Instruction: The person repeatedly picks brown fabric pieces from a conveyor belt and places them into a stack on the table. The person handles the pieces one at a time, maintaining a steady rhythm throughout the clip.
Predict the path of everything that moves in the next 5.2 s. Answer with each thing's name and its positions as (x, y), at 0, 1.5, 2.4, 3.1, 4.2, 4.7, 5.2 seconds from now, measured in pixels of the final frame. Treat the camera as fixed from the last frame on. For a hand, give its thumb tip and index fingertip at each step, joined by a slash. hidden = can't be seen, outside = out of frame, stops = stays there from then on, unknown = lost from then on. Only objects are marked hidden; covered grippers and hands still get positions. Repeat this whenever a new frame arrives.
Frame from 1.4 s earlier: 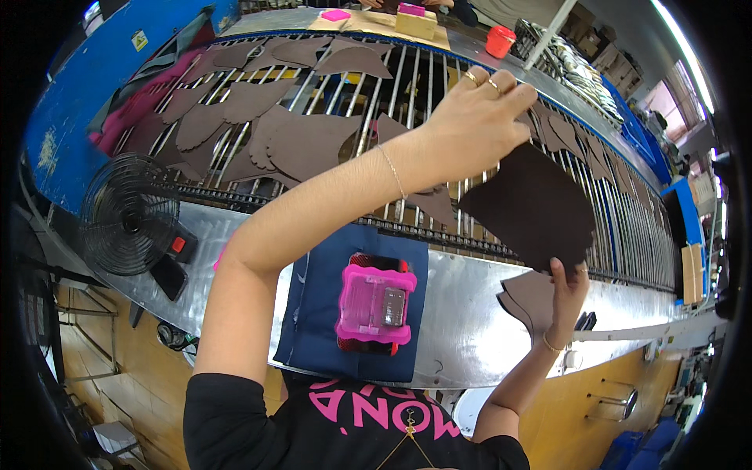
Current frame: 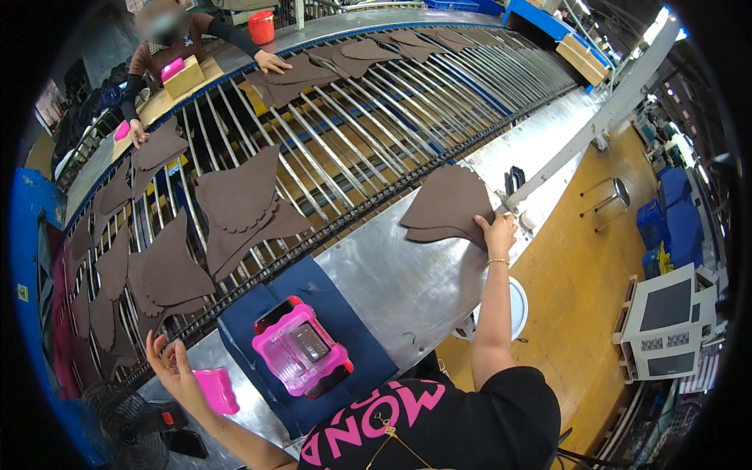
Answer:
brown scalloped fabric piece: (449, 200) (196, 301) (449, 248) (208, 176) (163, 220) stops
brown scalloped fabric piece: (439, 233) (439, 233) (439, 233) (439, 233) (451, 193) (250, 217) (231, 300)
left hand: (176, 345)/(151, 332) (167, 398)/(165, 392) (344, 328)/(334, 301) (205, 219)/(203, 213) (184, 281)/(193, 282) (198, 324)/(198, 313) (188, 401)/(186, 396)
right hand: (476, 218)/(495, 216) (304, 325)/(290, 309) (493, 230)/(492, 225) (451, 146)/(451, 123) (486, 203)/(491, 191) (342, 277)/(334, 245) (319, 317)/(312, 312)

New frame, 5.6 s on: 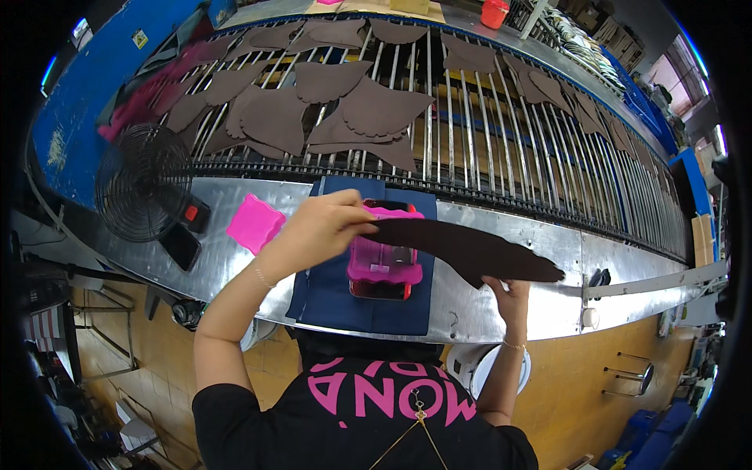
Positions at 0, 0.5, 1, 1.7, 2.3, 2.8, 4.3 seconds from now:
brown scalloped fabric piece: (470, 250) (560, 240) (427, 119) (371, 127) (371, 127) hidden hidden
left hand: (366, 228)/(369, 221) (523, 223)/(528, 175) (391, 118)/(387, 113) (326, 168)/(322, 168) (309, 139)/(306, 144) (591, 163)/(582, 157) outside
right hand: (486, 279)/(488, 273) (613, 277)/(614, 273) (535, 275)/(543, 262) (489, 321)/(498, 308) (482, 321)/(492, 309) (476, 322)/(489, 306) (384, 460)/(375, 454)

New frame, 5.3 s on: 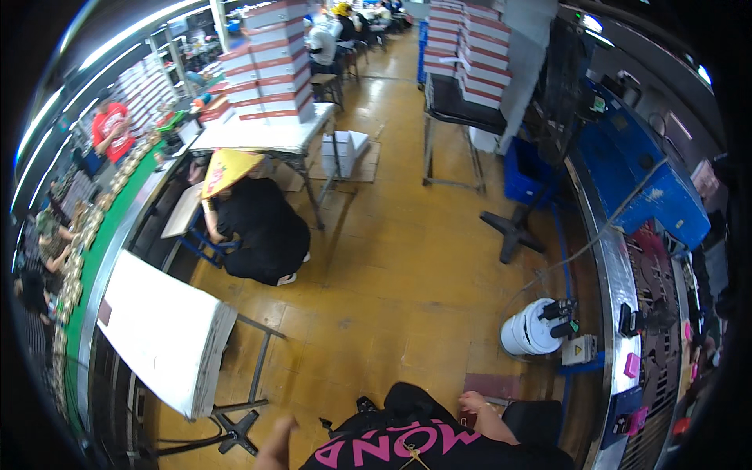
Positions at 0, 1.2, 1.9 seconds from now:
left hand: (302, 415)/(300, 412) (356, 162)/(353, 164) (341, 143)/(339, 147)
right hand: (462, 405)/(460, 404) (423, 193)/(424, 196) (398, 73)/(398, 76)

